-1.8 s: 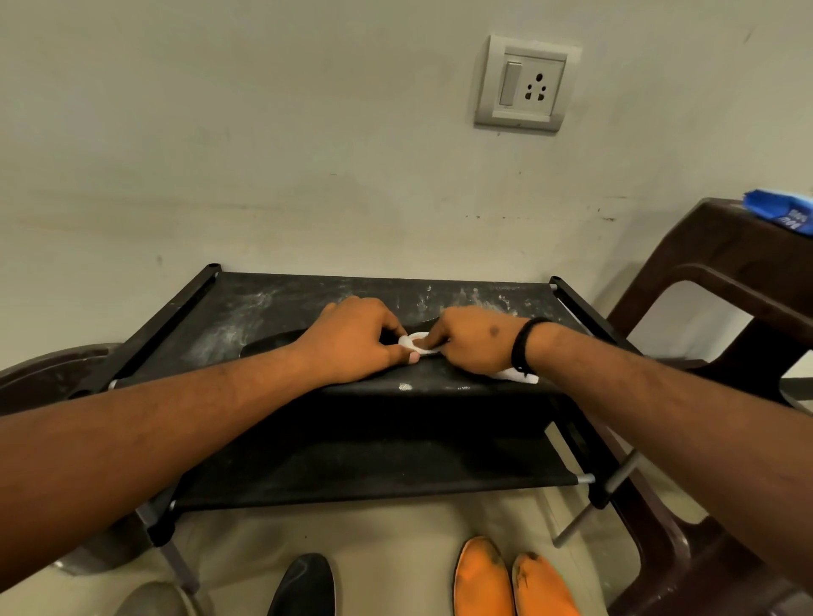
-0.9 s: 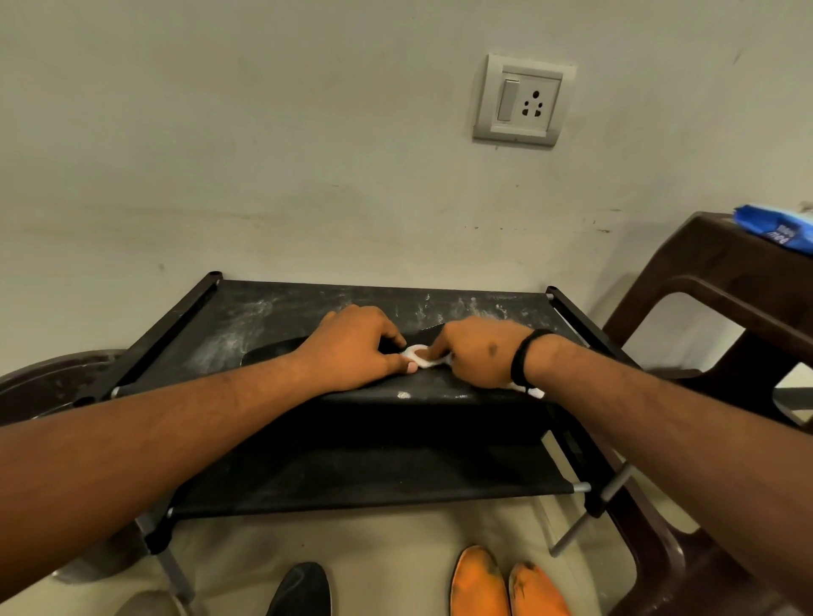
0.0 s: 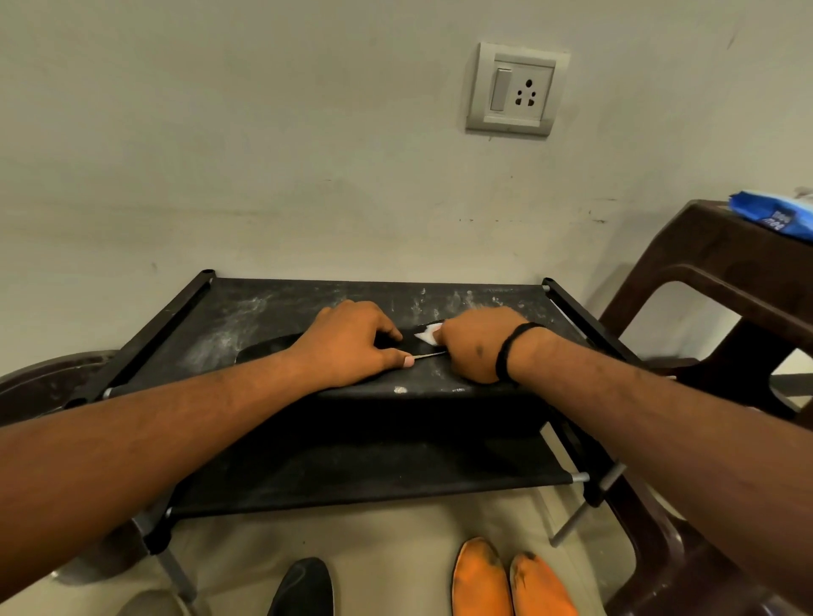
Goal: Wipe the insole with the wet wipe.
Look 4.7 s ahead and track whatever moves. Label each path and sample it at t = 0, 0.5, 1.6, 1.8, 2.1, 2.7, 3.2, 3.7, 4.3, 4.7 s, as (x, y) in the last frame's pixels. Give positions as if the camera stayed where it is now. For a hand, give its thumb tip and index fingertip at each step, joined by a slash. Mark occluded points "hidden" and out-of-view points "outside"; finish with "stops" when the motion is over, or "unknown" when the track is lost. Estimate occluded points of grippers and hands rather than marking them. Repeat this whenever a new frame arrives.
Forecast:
white wet wipe: (431, 334) (431, 326) (448, 335) (445, 337) (429, 340) (397, 333) (439, 326) (449, 343) (427, 320) (452, 327)
left hand: (414, 355)/(407, 336) (415, 358)/(394, 334) (415, 357)/(396, 331) (414, 358)/(394, 332) (415, 357)/(394, 335) (414, 357)/(382, 352) (415, 355)/(394, 334) stops
right hand: (450, 348)/(435, 343) (450, 331)/(446, 328) (462, 322)/(461, 324) (453, 333)/(451, 338) (426, 333)/(433, 333) (406, 326)/(407, 327) (430, 327)/(433, 327) (448, 339)/(440, 343) (437, 315)/(431, 314) (456, 323)/(455, 328)

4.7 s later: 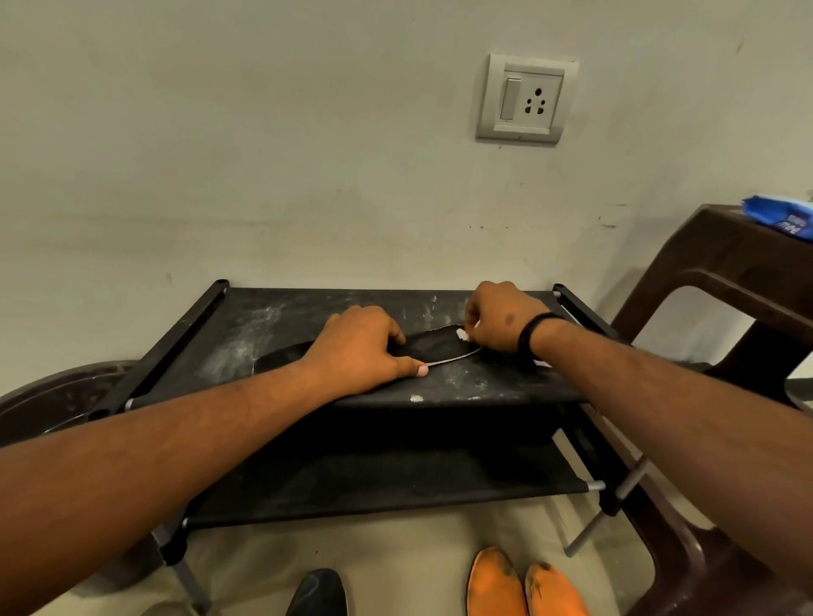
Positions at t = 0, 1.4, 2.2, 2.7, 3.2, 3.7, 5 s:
black insole with white edge: (372, 351) (368, 353) (370, 351) (371, 352) (378, 361) (387, 283) (373, 352)
white wet wipe: (465, 334) (469, 364) (483, 357) (491, 323) (482, 357) (541, 267) (454, 351)
left hand: (429, 365)/(406, 344) (423, 367)/(408, 309) (424, 364)/(409, 303) (424, 363)/(409, 301) (431, 345)/(414, 319) (434, 201)/(426, 207) (381, 364)/(346, 340)
right hand: (468, 330)/(468, 335) (425, 347)/(425, 349) (453, 339)/(453, 342) (475, 293)/(468, 295) (442, 337)/(442, 343) (504, 219)/(499, 224) (462, 347)/(446, 347)

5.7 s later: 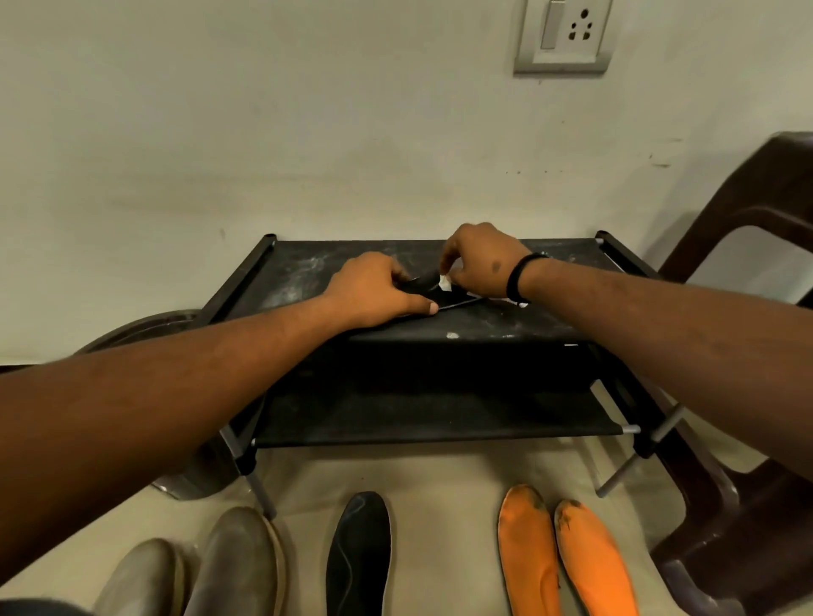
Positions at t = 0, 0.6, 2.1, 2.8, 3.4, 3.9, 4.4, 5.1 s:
white wet wipe: (448, 282) (441, 283) (447, 291) (465, 289) (419, 303) (440, 283) (430, 280) (472, 289)
left hand: (439, 307)/(415, 296) (433, 310)/(404, 287) (431, 311)/(402, 263) (431, 309)/(404, 266) (430, 309)/(410, 287) (411, 319)/(407, 272) stops
right hand: (451, 268)/(441, 270) (445, 278)/(430, 285) (452, 288)/(446, 295) (466, 284)/(458, 285) (427, 289)/(430, 287) (440, 276)/(442, 268) (425, 279)/(428, 277) (477, 280)/(479, 284)

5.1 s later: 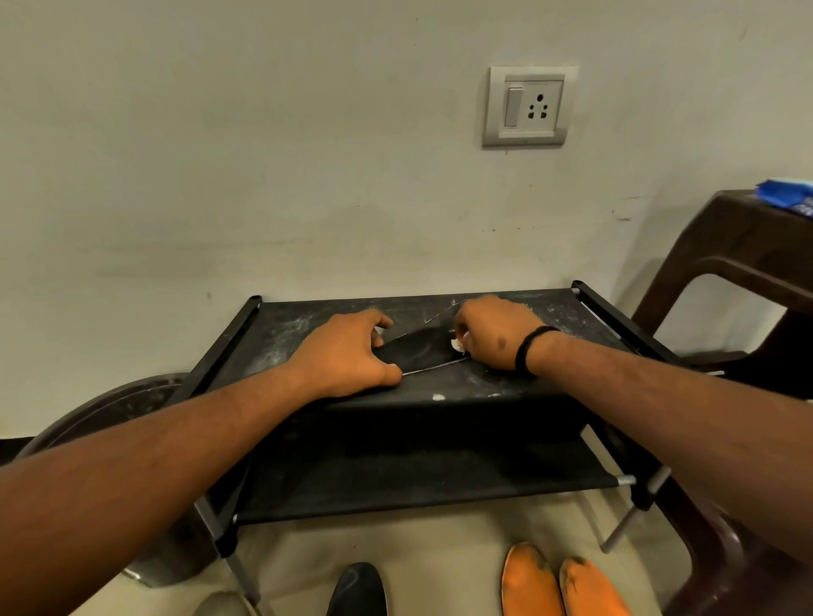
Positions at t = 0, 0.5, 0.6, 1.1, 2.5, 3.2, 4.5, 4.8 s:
white wet wipe: (457, 343) (498, 322) (498, 347) (434, 367) (467, 343) (474, 352) (426, 356) (455, 369)
left hand: (400, 374)/(393, 324) (421, 364)/(406, 319) (430, 368)/(411, 325) (425, 369)/(409, 339) (421, 370)/(410, 353) (420, 370)/(410, 360) (418, 370)/(395, 371) (421, 372)/(401, 363)
right hand: (461, 335)/(463, 338) (488, 313)/(488, 317) (476, 335)/(476, 342) (439, 353)/(445, 354) (450, 332)/(449, 333) (467, 346)/(470, 346) (427, 343)/(431, 341) (431, 357)/(435, 359)

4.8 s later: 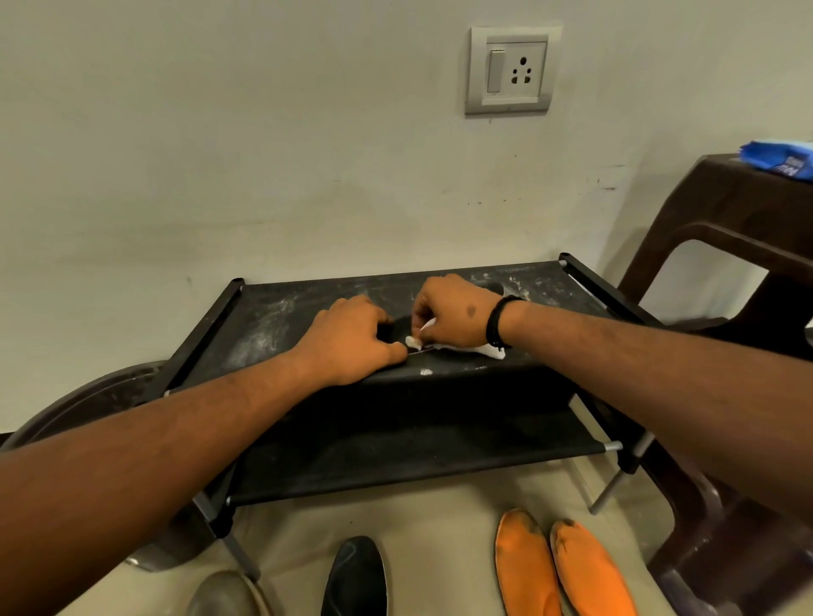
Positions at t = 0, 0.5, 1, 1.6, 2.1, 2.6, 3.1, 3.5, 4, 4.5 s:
white wet wipe: (443, 344) (429, 312) (457, 302) (523, 308) (450, 331) (453, 329) (446, 334) (455, 343) (441, 320) (445, 326)
left hand: (409, 348)/(389, 341) (405, 348)/(393, 343) (405, 348)/(399, 324) (399, 337)/(391, 283) (421, 348)/(402, 321) (420, 344)/(405, 320) (419, 345)/(404, 322) (420, 345)/(404, 322) (421, 345)/(404, 329) (421, 343)/(403, 330)
right hand: (419, 333)/(423, 335) (433, 306)/(437, 300) (452, 280)/(453, 281) (472, 278)/(475, 281) (436, 324)/(435, 331) (446, 326)/(450, 331) (443, 331)/(444, 337) (444, 331)/(448, 337) (442, 312)/(442, 314) (433, 308)/(435, 305)

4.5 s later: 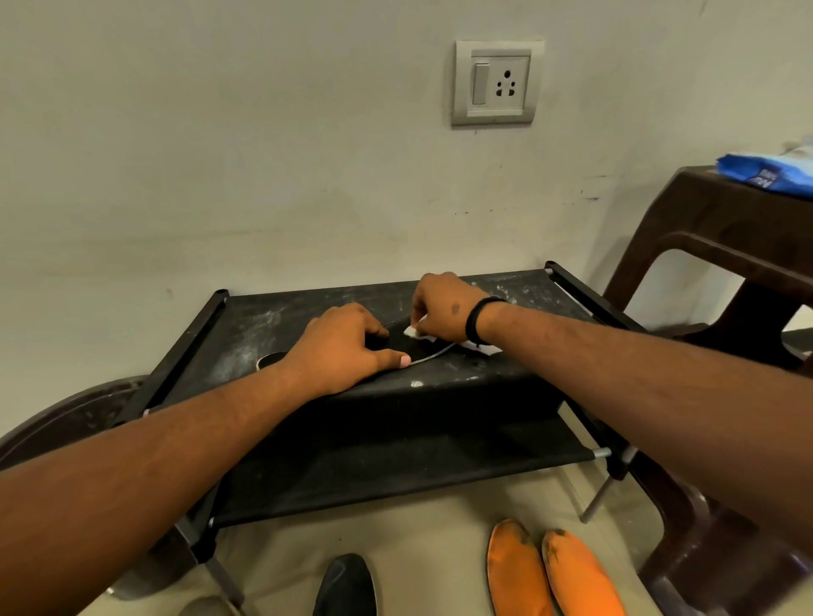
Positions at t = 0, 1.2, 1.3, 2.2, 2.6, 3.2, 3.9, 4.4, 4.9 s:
white wet wipe: (434, 337) (387, 328) (395, 328) (479, 325) (480, 320) (455, 357) (471, 318) (466, 313) (462, 352)
right hand: (422, 318)/(424, 315) (393, 323)/(395, 320) (399, 318)/(401, 316) (445, 312)/(447, 311) (458, 317)/(460, 319) (407, 351)/(409, 355) (453, 298)/(451, 301) (457, 302)/(457, 302) (413, 349)/(414, 351)

